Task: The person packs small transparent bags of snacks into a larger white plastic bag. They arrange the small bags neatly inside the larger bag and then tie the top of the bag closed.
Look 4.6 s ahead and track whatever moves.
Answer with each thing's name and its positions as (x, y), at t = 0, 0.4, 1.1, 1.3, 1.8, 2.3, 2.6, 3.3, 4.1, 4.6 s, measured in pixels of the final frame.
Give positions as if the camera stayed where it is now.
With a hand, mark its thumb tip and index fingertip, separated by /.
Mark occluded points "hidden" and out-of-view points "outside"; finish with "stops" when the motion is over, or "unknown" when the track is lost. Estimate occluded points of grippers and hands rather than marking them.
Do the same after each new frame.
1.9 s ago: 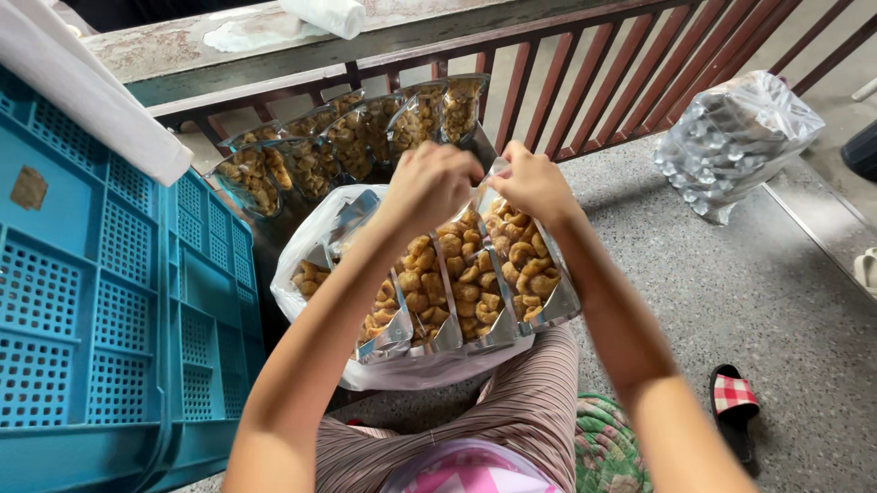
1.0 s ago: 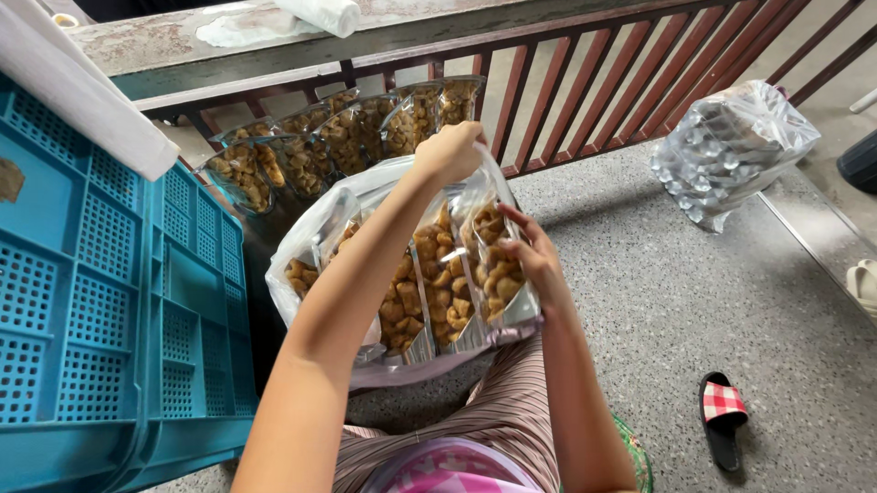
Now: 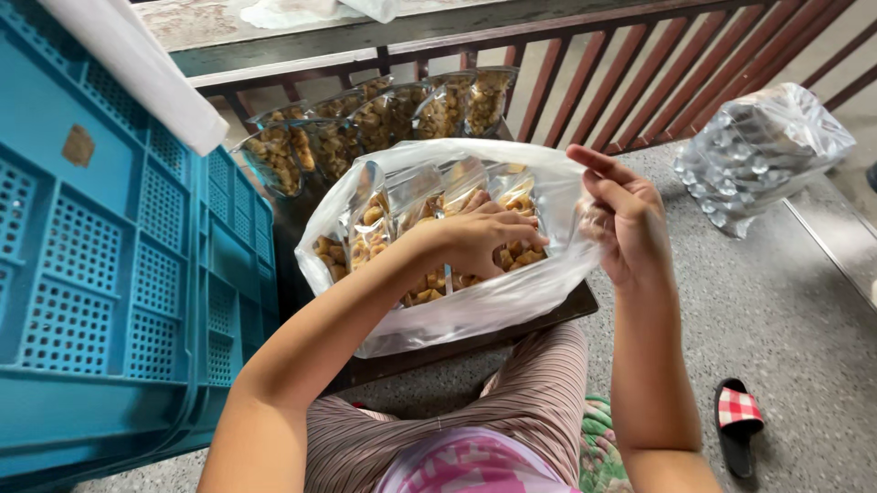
large white plastic bag: (445, 249) (455, 253) (468, 254) (461, 239) (429, 237) (395, 302) (437, 269) (425, 254) (403, 257) (354, 285)
clear snack pouch: (270, 162) (270, 162) (267, 150) (264, 155) (237, 145) (319, 279) (309, 247) (328, 286) (325, 301) (311, 288)
left hand: (499, 281)/(544, 244) (465, 204)/(478, 170) (266, 157)/(238, 119) (263, 148)/(260, 153) (210, 108)/(204, 96) (254, 227)/(226, 200) (297, 265)/(303, 249) (268, 236)/(255, 231) (276, 310)/(278, 300) (224, 292)/(199, 250)
right hand: (590, 177)/(577, 155) (612, 200)/(605, 176) (612, 275)/(611, 267) (617, 244)/(614, 242) (558, 220)/(599, 183) (309, 246)/(305, 167) (279, 216)/(294, 164) (305, 259)/(321, 224) (287, 259)/(328, 236) (293, 266)/(310, 223)

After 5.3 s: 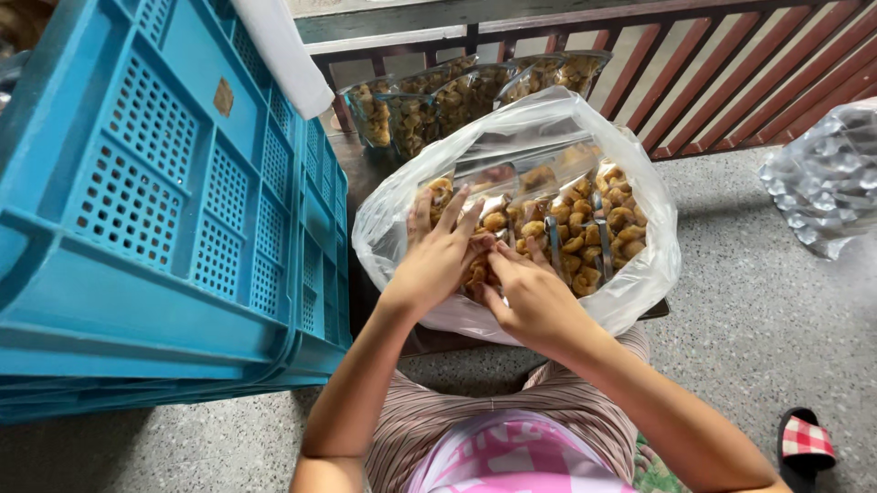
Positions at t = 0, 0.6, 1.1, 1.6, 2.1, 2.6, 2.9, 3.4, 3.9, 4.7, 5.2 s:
large white plastic bag: (518, 219) (517, 209) (558, 197) (549, 203) (556, 187) (551, 206) (535, 210) (532, 206) (527, 205) (530, 206) (535, 204)
left hand: (477, 245)/(485, 196) (581, 280)/(586, 212) (603, 242)/(597, 206) (641, 221)/(667, 199) (605, 248)/(619, 240) (390, 194)/(391, 204) (332, 217)/(346, 214) (361, 189)/(377, 199) (369, 185)/(379, 186) (387, 226)/(391, 193) (400, 208)/(394, 176)
right hand: (490, 286)/(491, 251) (628, 250)/(627, 239) (733, 201)/(725, 176) (714, 106)/(691, 100) (789, 76)/(777, 63) (778, 141)/(739, 136) (748, 96)/(769, 91) (548, 266)/(506, 213) (542, 319)/(521, 277) (432, 283)/(425, 207) (446, 263)/(454, 201)

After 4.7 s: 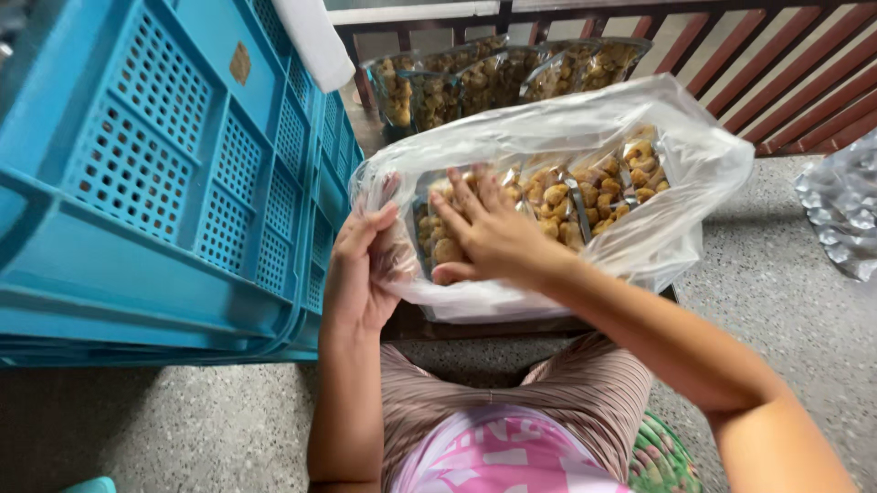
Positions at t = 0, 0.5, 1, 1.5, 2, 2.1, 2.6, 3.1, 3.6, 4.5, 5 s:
large white plastic bag: (541, 203) (548, 201) (537, 211) (545, 219) (565, 216) (564, 212) (555, 223) (555, 213) (559, 222) (565, 197) (562, 207)
left hand: (388, 211)/(397, 176) (404, 193)/(401, 158) (368, 187)/(379, 161) (343, 208)/(347, 194) (362, 244)/(357, 236) (384, 224)/(390, 223) (353, 204)/(393, 200) (409, 123)/(425, 129) (499, 257)/(498, 233) (397, 142)/(374, 131) (423, 137)/(423, 154)
right hand: (433, 272)/(433, 192) (449, 252)/(464, 188) (584, 221)/(580, 198) (781, 132)/(743, 130) (750, 169)/(732, 183) (774, 153)/(742, 168) (787, 167)/(739, 180) (760, 95)/(742, 119) (741, 189)/(792, 139) (806, 122)/(770, 136) (751, 146)/(739, 165)

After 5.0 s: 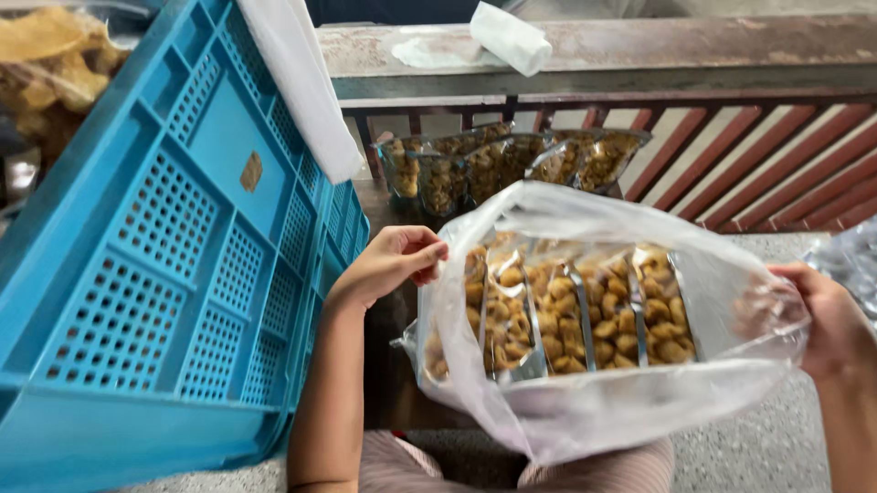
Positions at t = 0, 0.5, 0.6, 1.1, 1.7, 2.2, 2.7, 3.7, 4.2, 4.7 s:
clear snack pouch: (441, 185) (444, 175) (439, 173) (563, 103) (551, 318) (514, 333) (518, 327) stops
clear snack pouch: (554, 164) (554, 164) (554, 164) (554, 164) (554, 164) (554, 164) (551, 179) (699, 159) (642, 311) (665, 376)
clear snack pouch: (485, 171) (485, 171) (485, 171) (485, 171) (485, 171) (485, 171) (500, 181) (482, 190) (510, 203) (582, 237)
clear snack pouch: (521, 160) (521, 160) (521, 160) (521, 160) (521, 160) (521, 160) (526, 175) (514, 178) (562, 170) (663, 155)
left hand: (442, 248)/(441, 261) (430, 156)/(430, 153) (428, 154)/(426, 154) (404, 127)/(401, 119) (485, 283)/(461, 229) (569, 323)/(564, 267) (550, 167)/(550, 151) (484, 132)/(493, 125) unknown
right hand: (777, 264)/(766, 284) (789, 173)/(757, 186) (766, 169)/(738, 179) (594, 233)/(597, 247) (567, 326)/(610, 244) (580, 279)/(572, 274) (571, 186)/(559, 157) (778, 209)/(802, 140) (659, 382)/(677, 332) (704, 373)/(731, 260)

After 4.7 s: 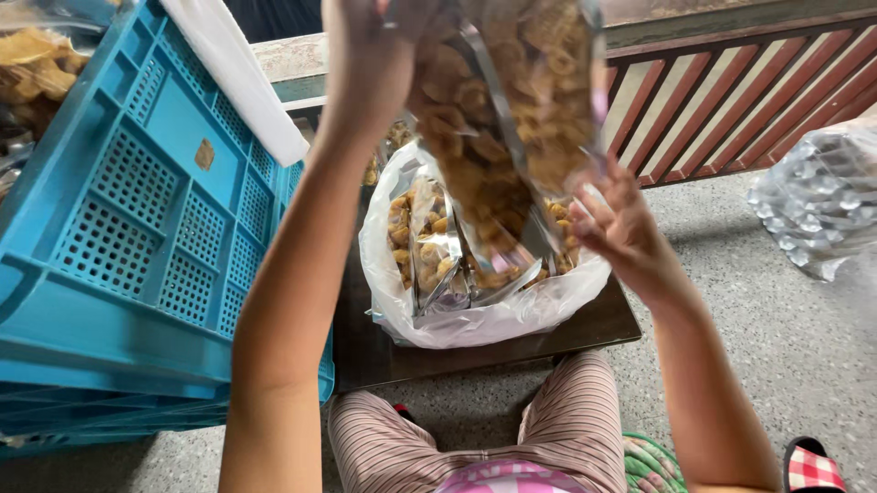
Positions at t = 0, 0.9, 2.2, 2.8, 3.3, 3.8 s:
large white plastic bag: (480, 253) (480, 253) (480, 253) (480, 253) (491, 245) (508, 234)
clear snack pouch: (473, 151) (541, 112) (552, 209) (537, 218) stops
clear snack pouch: (551, 89) (778, 99) (743, 141) (583, 213) (575, 231) (593, 220)
left hand: outside (428, 43)/(444, 32) (598, 228)/(610, 163) (551, 152)/(555, 142) (556, 139)/(557, 139) (586, 236)/(611, 194)
right hand: (559, 229)/(579, 148) (863, 168)/(876, 121) (676, 179)/(796, 133) (583, 203)/(600, 155) (604, 240)/(601, 209) (637, 202)/(630, 178)

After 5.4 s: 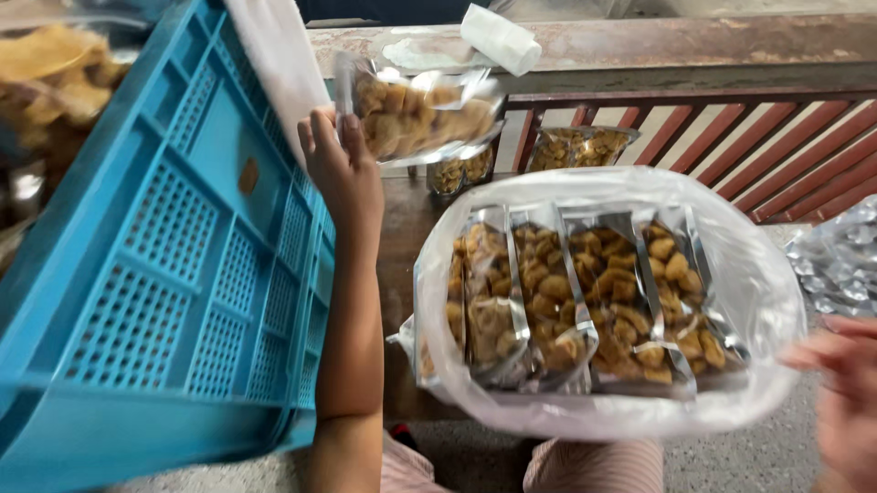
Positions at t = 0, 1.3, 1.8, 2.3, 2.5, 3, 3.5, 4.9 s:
large white plastic bag: (596, 304) (575, 316) (584, 314) (590, 307) (590, 307) (590, 307) (590, 307) (635, 319)
clear snack pouch: (418, 116) (455, 352) (455, 351) (486, 298) stops
left hand: (359, 121)/(352, 126) (410, 202)/(406, 210) (419, 229)/(408, 225) (539, 298)/(548, 237) (579, 365)/(589, 280) (575, 354)/(586, 296) (660, 342)/(633, 265) (680, 353)/(660, 267)
right hand: (860, 375)/(845, 319) (444, 396)/(422, 285) (430, 386)/(429, 265) (559, 368)/(560, 293) (635, 304)/(645, 246) (633, 312)/(648, 252) (687, 347)/(678, 285) outside

